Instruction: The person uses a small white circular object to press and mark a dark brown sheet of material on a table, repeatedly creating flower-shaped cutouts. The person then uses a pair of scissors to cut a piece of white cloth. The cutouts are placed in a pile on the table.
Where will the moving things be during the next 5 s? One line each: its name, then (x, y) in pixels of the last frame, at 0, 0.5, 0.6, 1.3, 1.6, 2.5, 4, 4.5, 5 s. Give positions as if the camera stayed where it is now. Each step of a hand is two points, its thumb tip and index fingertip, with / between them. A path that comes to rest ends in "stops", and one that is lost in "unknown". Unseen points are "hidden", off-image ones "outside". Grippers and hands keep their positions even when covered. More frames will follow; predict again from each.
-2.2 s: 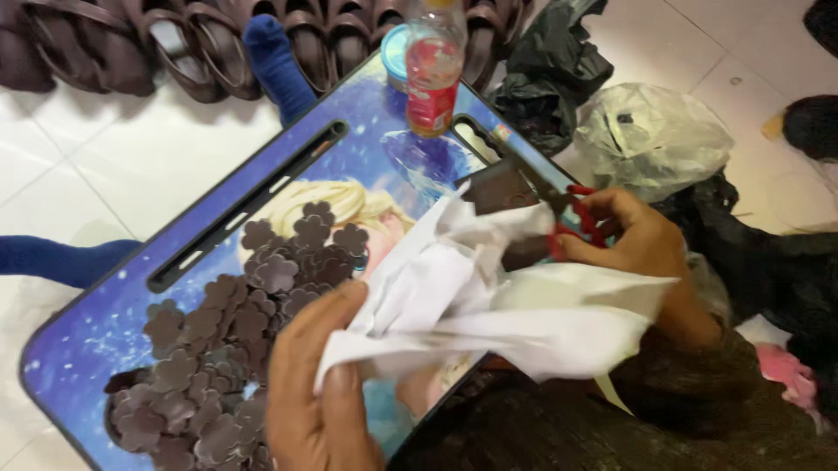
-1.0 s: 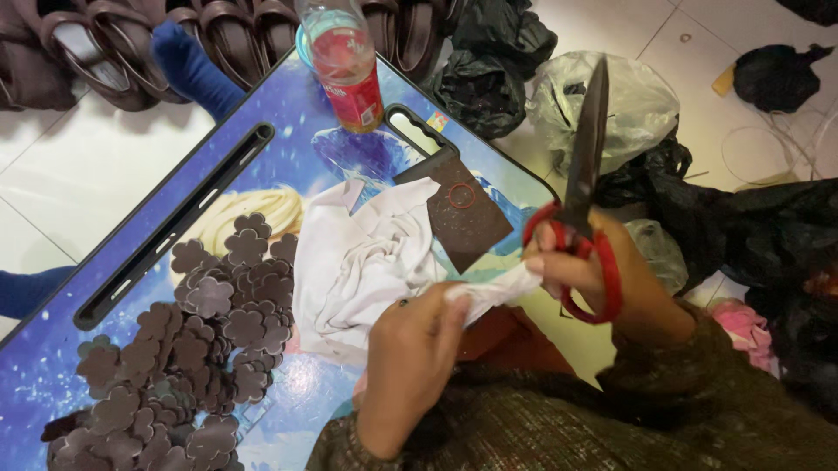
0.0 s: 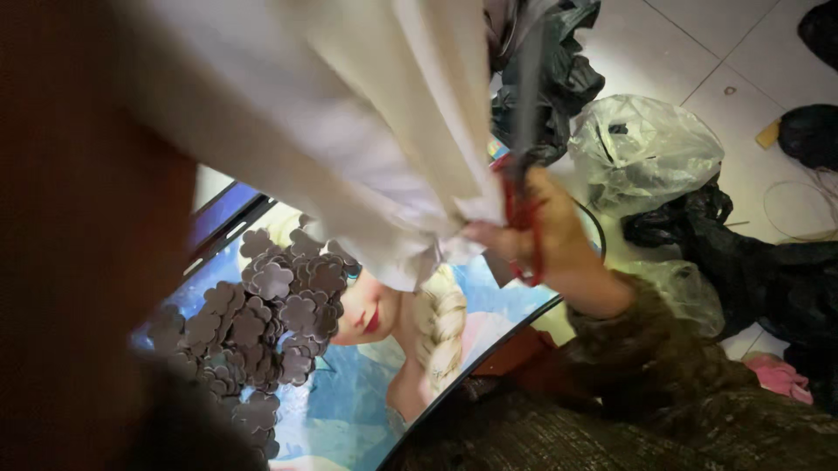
large white cloth: (354, 118) (499, 108) (506, 101) (480, 264) (475, 266) (457, 289) (487, 151) (489, 149) (495, 227)
red-handled scissors: (520, 183) (613, 192) (630, 193) (739, 203) (658, 211) (644, 194) hidden hidden hidden
left hand: (407, 7)/(516, 105) outside/(546, 40) outside/(584, 0) (372, 345)/(379, 338) (394, 336)/(387, 319) (331, 384)/(330, 356) (259, 211)/(245, 191) (200, 162)/(207, 136) (397, 332)/(389, 309)
right hand: (465, 232)/(479, 178) (747, 66)/(781, 12) (748, 85)/(783, 34) (693, 236)/(696, 211) (633, 252)/(643, 223) (609, 219)/(623, 208) unknown

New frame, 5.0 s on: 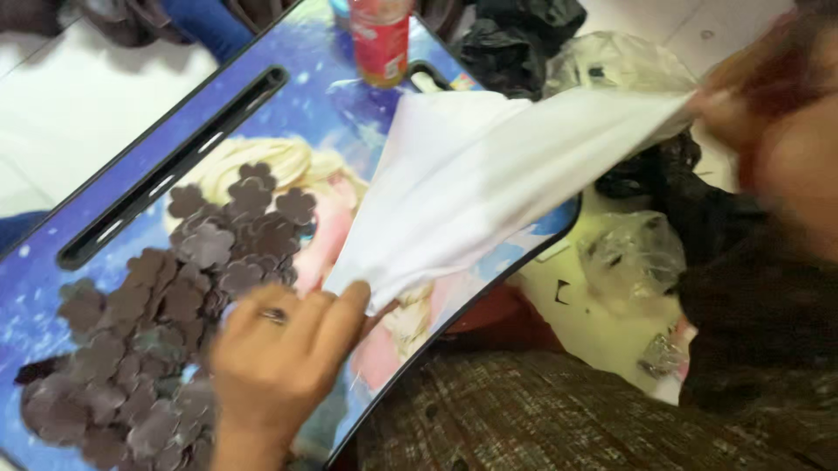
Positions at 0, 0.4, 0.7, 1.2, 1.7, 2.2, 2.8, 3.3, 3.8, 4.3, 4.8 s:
large white cloth: (471, 183) (470, 193) (500, 160) (683, 235) (544, 290) stops
red-handled scissors: hidden (588, 241) (657, 240) (805, 239) (537, 200) (557, 179) (520, 170) (486, 161) (496, 163) stops
small white cloth scrap: hidden hidden hidden hidden (453, 242) (418, 305) (365, 321) (319, 335) (375, 344) (355, 332) (359, 333)
dark brown rectangular sheet: (452, 136) (452, 136) (452, 136) (452, 136) (452, 136) (405, 235) (339, 286) (337, 284) stops
left hand: (363, 303)/(352, 277) (434, 310)/(401, 255) (477, 196)/(469, 176) (657, 351)/(667, 314) (454, 249)/(443, 247) (416, 313)/(397, 303) (407, 334)/(384, 327) (406, 335)/(384, 339) (363, 338)/(354, 336) (333, 339)/(330, 337) (340, 336)/(349, 325)
right hand: (708, 86)/(752, 65) (565, 231)/(572, 236) (525, 229)/(532, 235) (758, 216)/(775, 219) (508, 226)/(516, 211) (539, 203)/(564, 166) (522, 198)/(534, 153) (480, 193)/(487, 159) (390, 345)/(381, 332) (360, 349)/(348, 306) (369, 338)/(337, 295)

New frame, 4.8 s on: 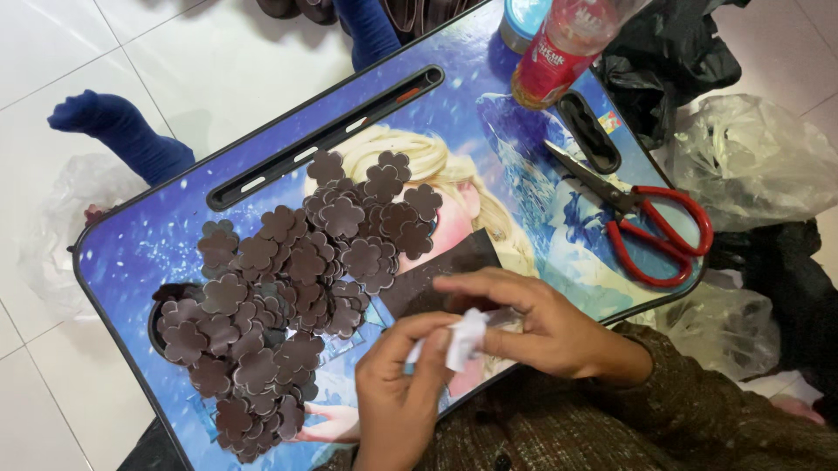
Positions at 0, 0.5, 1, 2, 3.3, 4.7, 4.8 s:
small white cloth scrap: (462, 339) (510, 301) (523, 313) (549, 280) (556, 295) outside outside
left hand: (443, 336)/(450, 327) (532, 396)/(499, 373) (516, 322)/(491, 276) (514, 310)/(518, 292) (539, 304)/(541, 292) (471, 328)/(471, 305) (458, 334)/(456, 308)
right hand: (474, 346)/(450, 297) (531, 342)/(525, 323) (549, 343)/(557, 316) (610, 288)/(607, 269) (561, 314)/(576, 301) outside outside

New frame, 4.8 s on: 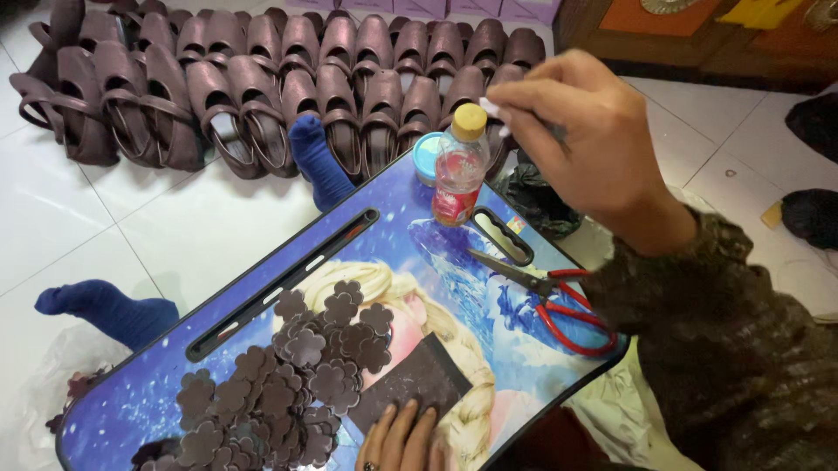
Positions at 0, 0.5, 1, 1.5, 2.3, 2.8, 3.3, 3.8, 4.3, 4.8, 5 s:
small white cloth scrap: (492, 110) (463, 119) hidden hidden (498, 203) (429, 402) (418, 411) (425, 411) (417, 412) (418, 413) (435, 406)
dark brown rectangular sheet: (410, 389) (414, 392) (398, 420) (410, 417) (410, 417) (394, 423) stops
plastic bottle with red label: (460, 170) (464, 168) (523, 169) (517, 233) (439, 225) stops
brown flower cutout: hidden hidden hidden hidden (407, 382) (410, 416) stops
left hand: (436, 436)/(428, 409) (445, 451)/(433, 425) (411, 444)/(400, 424) (385, 363)/(361, 329) (421, 381)/(410, 366) (408, 440)/(386, 415) (415, 435)/(400, 417) stops
right hand: (513, 112)/(506, 96) (470, 133)/(473, 118) (586, 118)/(575, 117) (565, 180)/(548, 195) (515, 203)/(504, 198) (445, 406)/(426, 393) (444, 439)/(417, 405) (447, 429)/(426, 405) (434, 425)/(421, 406) (446, 430)/(422, 405) (456, 421)/(432, 399)

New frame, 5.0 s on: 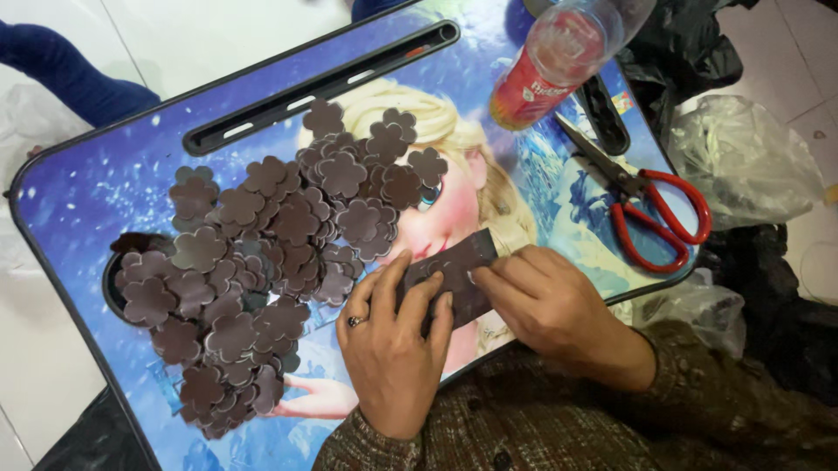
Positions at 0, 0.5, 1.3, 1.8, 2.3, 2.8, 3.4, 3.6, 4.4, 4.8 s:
small white cloth scrap: (473, 276) (459, 277) outside outside (671, 81) (770, 40) (453, 280) (458, 281) (478, 266) (451, 268)
dark brown rectangular sheet: (446, 281) (451, 280) (448, 291) (458, 287) (469, 290) (463, 288) (452, 289) stops
plastic bottle with red label: (559, 52) (559, 52) (559, 52) (579, 42) (562, 67) (585, 55) (577, 51) stops
left hand: (443, 301)/(432, 279) (443, 301)/(433, 278) (408, 299)/(428, 277) (434, 297)/(416, 268) (451, 305)/(418, 262) (449, 304)/(415, 261) (444, 301)/(436, 275) (444, 300)/(434, 274) (438, 312)/(447, 279) (435, 298)/(425, 274)
right hand: (490, 296)/(473, 268) (486, 309)/(465, 271) outside outside (718, 32)/(677, 22) (670, 30)/outside (474, 291)/(459, 273) (491, 311)/(466, 277) (496, 281)/(483, 264) (481, 293)/(456, 263)

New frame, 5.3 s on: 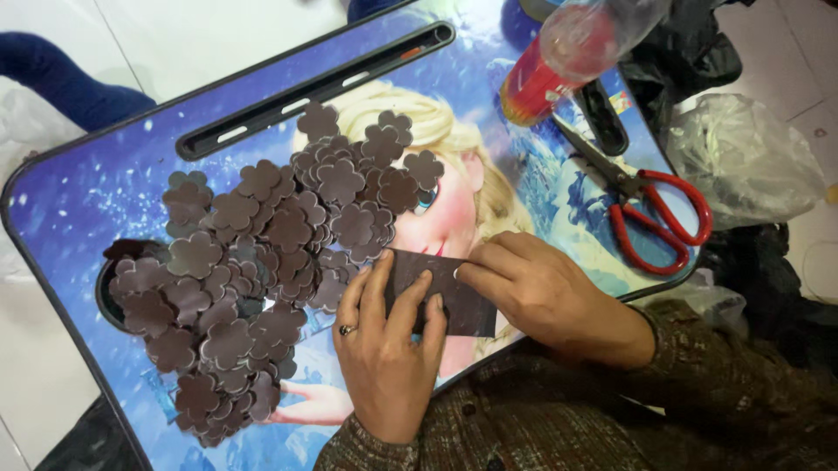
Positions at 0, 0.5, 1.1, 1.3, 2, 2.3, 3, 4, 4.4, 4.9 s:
small white cloth scrap: (458, 272) (445, 270) (451, 263) (448, 266) outside outside (690, 111) (438, 271) stops
plastic bottle with red label: (571, 50) (571, 50) (571, 50) (571, 50) (571, 50) (568, 46) (591, 107) (583, 68) stops
left hand: (430, 303)/(421, 277) (430, 300)/(423, 275) (430, 300)/(423, 275) (429, 301)/(422, 276) (448, 307)/(408, 290) (441, 308)/(425, 277) (432, 304)/(416, 278) (435, 304)/(419, 271) stops
right hand: (486, 300)/(459, 269) (475, 294)/(454, 269) (476, 298)/(453, 261) (474, 304)/(452, 263) outside outside (738, 73)/(697, 67) (465, 291)/(446, 272) (472, 305)/(447, 271) (468, 302)/(443, 269)

